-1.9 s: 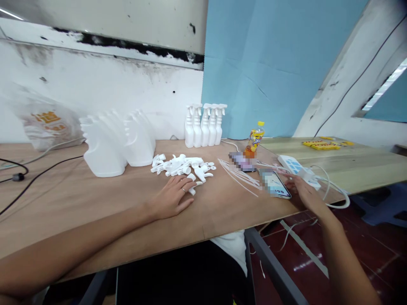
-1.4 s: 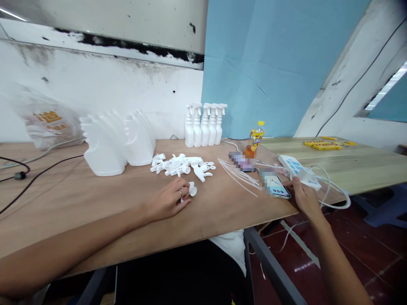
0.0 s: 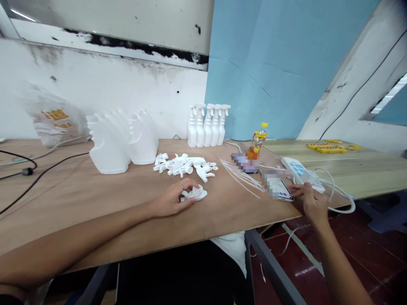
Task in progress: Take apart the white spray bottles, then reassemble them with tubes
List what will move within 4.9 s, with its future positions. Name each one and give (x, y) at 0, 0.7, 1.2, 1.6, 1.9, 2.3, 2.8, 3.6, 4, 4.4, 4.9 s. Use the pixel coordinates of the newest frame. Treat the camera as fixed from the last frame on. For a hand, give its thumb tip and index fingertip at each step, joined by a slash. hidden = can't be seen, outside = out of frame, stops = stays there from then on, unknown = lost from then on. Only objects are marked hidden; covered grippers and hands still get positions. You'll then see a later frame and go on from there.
right hand: (305, 185)/(292, 197) (295, 181)/(284, 186) (289, 181)/(279, 182) (287, 181)/(278, 180) (294, 180)/(283, 181) (290, 181)/(279, 182) (287, 185)/(278, 187) (293, 181)/(283, 184) (290, 182)/(280, 182) (287, 184)/(278, 178) (294, 180)/(282, 183)

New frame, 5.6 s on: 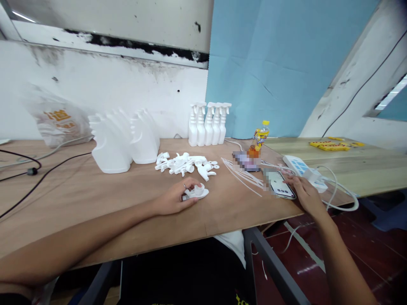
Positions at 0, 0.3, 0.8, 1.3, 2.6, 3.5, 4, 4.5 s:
right hand: (294, 179)/(283, 183) (295, 179)/(284, 181) (292, 180)/(282, 183) (278, 173)/(271, 173) (201, 188)/(198, 191) (201, 197)/(200, 192) stops

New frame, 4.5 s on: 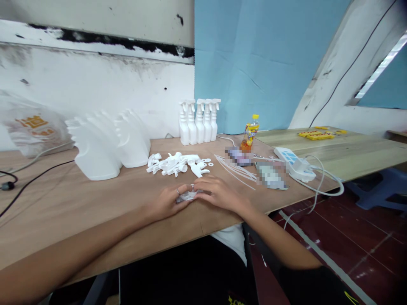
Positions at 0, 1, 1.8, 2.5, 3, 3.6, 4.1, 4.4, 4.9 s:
white trigger spray head: (189, 196) (192, 193) (197, 199) stops
thin translucent dip tube: hidden hidden (209, 152) (192, 161) (191, 162) (188, 157) stops
left hand: (191, 200)/(193, 193) (189, 200)/(193, 188) (198, 204)/(201, 193) stops
right hand: (194, 197)/(193, 193) (242, 177)/(241, 179) (199, 182)/(199, 184) (194, 190)/(201, 196) (275, 166)/(267, 168) (287, 167)/(279, 173) (285, 166)/(277, 170) stops

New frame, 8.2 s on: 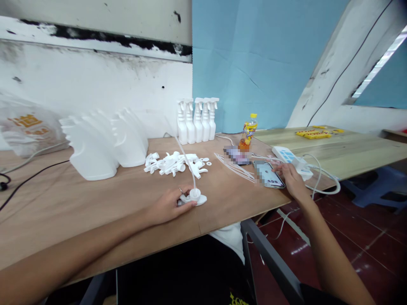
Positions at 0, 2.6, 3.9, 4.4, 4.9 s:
white trigger spray head: (195, 197) (192, 196) (229, 161) (246, 153) (235, 154)
thin translucent dip tube: (184, 154) (179, 155) (178, 152) (191, 153) (193, 161)
white plastic bottle: (91, 156) (91, 156) (91, 154) (113, 155) (118, 161)
left hand: (195, 202)/(197, 192) (192, 197)/(193, 186) (105, 150)/(70, 137) (133, 165)/(128, 146) (137, 172)/(139, 152)
right hand: (283, 165)/(275, 171) outside (218, 168)/(218, 159) (244, 157)/(236, 155) (230, 160)/(226, 157)

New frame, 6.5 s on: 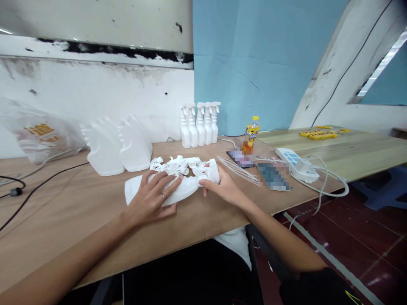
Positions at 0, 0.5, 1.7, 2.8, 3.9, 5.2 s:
white trigger spray head: (210, 173) (209, 175) (212, 176) (205, 185) (214, 182) (172, 111)
white plastic bottle: (160, 189) (160, 190) (162, 192) (154, 191) (163, 191) (174, 135)
left hand: (175, 198)/(185, 178) (175, 198)/(186, 178) (176, 200)/(186, 181) (190, 195)/(193, 177) (193, 201)/(195, 166) (180, 138)/(166, 130)
right hand: (199, 182)/(202, 169) (199, 187)/(201, 167) (198, 188)/(202, 181) (273, 158)/(274, 172) (207, 193)/(206, 184) (194, 211)/(184, 194)

